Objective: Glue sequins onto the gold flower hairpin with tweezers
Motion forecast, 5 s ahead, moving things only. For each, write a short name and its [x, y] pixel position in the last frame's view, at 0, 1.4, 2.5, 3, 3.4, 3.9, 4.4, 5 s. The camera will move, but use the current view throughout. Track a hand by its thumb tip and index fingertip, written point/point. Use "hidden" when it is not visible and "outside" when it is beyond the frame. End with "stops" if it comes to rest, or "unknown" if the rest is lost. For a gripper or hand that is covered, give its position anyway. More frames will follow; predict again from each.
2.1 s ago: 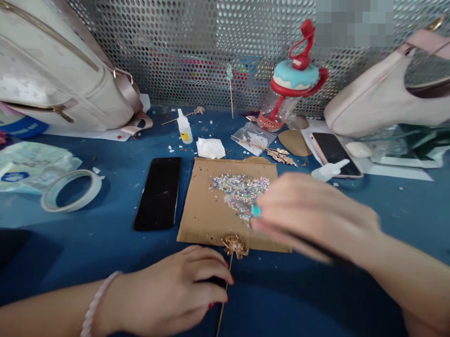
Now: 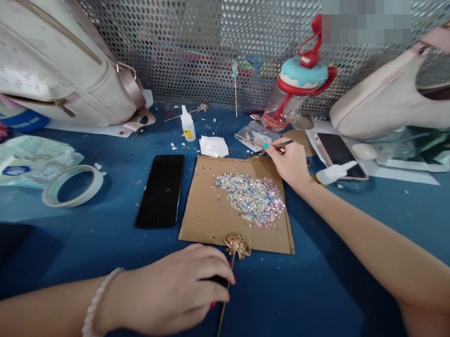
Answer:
metal tweezers: [274, 148] [277, 250] [275, 251] stops
right hand: [268, 146]/[268, 150] [261, 252]/[265, 255] [258, 250]/[262, 254] [257, 247]/[262, 252] stops

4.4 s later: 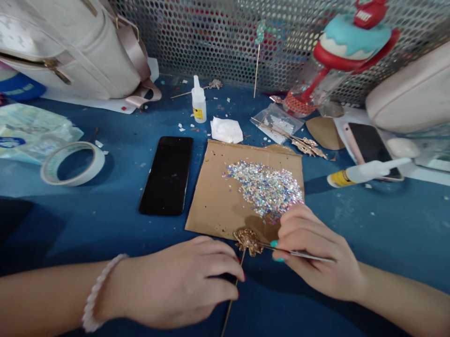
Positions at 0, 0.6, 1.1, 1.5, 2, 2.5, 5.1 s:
metal tweezers: [294, 253] [294, 253] [294, 253] [294, 253] [294, 253] [294, 253] [324, 247]
right hand: [275, 248]/[282, 255] [275, 247]/[282, 254] [274, 248]/[281, 254] [274, 247]/[281, 255] [273, 247]/[279, 253] [275, 247]/[280, 254] [298, 239]/[295, 241]

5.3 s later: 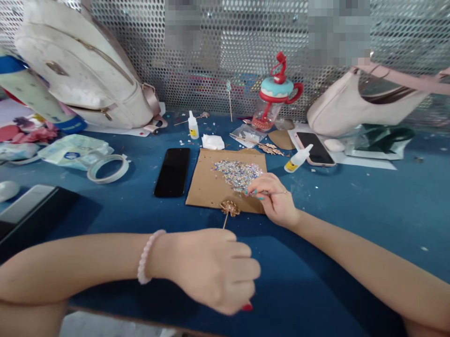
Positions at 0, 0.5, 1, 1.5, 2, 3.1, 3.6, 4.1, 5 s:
metal tweezers: [266, 193] [256, 192] [254, 189] [242, 184] [255, 197] [259, 198] [257, 200] [259, 199] [269, 161]
left hand: [253, 299]/[233, 284] [216, 280]/[219, 250] [228, 251]/[228, 251] [223, 279]/[223, 265] [225, 271]/[233, 263] [227, 256]/[233, 254] [223, 256]/[232, 253] [225, 254]/[230, 251] [224, 246]/[228, 243]
right hand: [258, 192]/[253, 194] [256, 191]/[252, 196] [257, 188]/[251, 191] [252, 188]/[242, 184] [265, 194]/[247, 187] [250, 201]/[245, 198] [250, 199]/[239, 200] [248, 198]/[239, 194] [263, 161]/[258, 154]

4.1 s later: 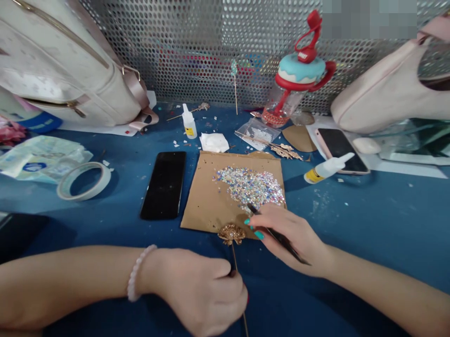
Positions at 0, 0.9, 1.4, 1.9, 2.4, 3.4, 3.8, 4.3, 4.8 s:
gold flower hairpin: [231, 235] [235, 227] [238, 223] [238, 223] [238, 223] [238, 223] [238, 223] [238, 223] [244, 235]
metal tweezers: [279, 238] [287, 171] [288, 173] stops
left hand: [231, 313]/[238, 300] [230, 299]/[235, 289] [232, 268]/[235, 264] [230, 265]/[224, 266] [230, 264]/[240, 261] [221, 227]/[205, 226] [220, 237]/[207, 235] [228, 268]/[244, 261] [232, 309]/[242, 298]
right hand: [263, 231]/[250, 227] [279, 170]/[271, 160] [279, 172]/[271, 161] stops

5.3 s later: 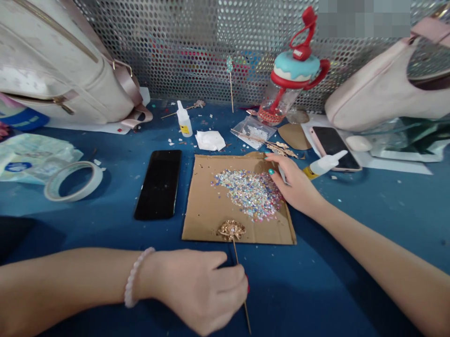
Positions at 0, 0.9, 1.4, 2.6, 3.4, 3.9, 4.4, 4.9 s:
gold flower hairpin: [231, 230] [231, 230] [232, 230] [239, 227] [240, 237] [235, 233] stops
metal tweezers: [282, 173] [283, 171] [282, 172] [272, 227] [270, 231] [280, 237] [276, 229] [270, 229]
left hand: [231, 302]/[239, 292] [228, 295]/[231, 289] [229, 290]/[243, 283] [220, 292]/[230, 282] [218, 307]/[230, 286] [222, 292]/[235, 284] [226, 291]/[240, 283] [226, 286]/[236, 276]
right hand: [273, 172]/[266, 160] [276, 172]/[268, 159] [274, 172]/[266, 160] [250, 237]/[254, 224] [254, 234]/[252, 227] [261, 228]/[246, 217] [253, 227]/[257, 230] [249, 225]/[251, 236]

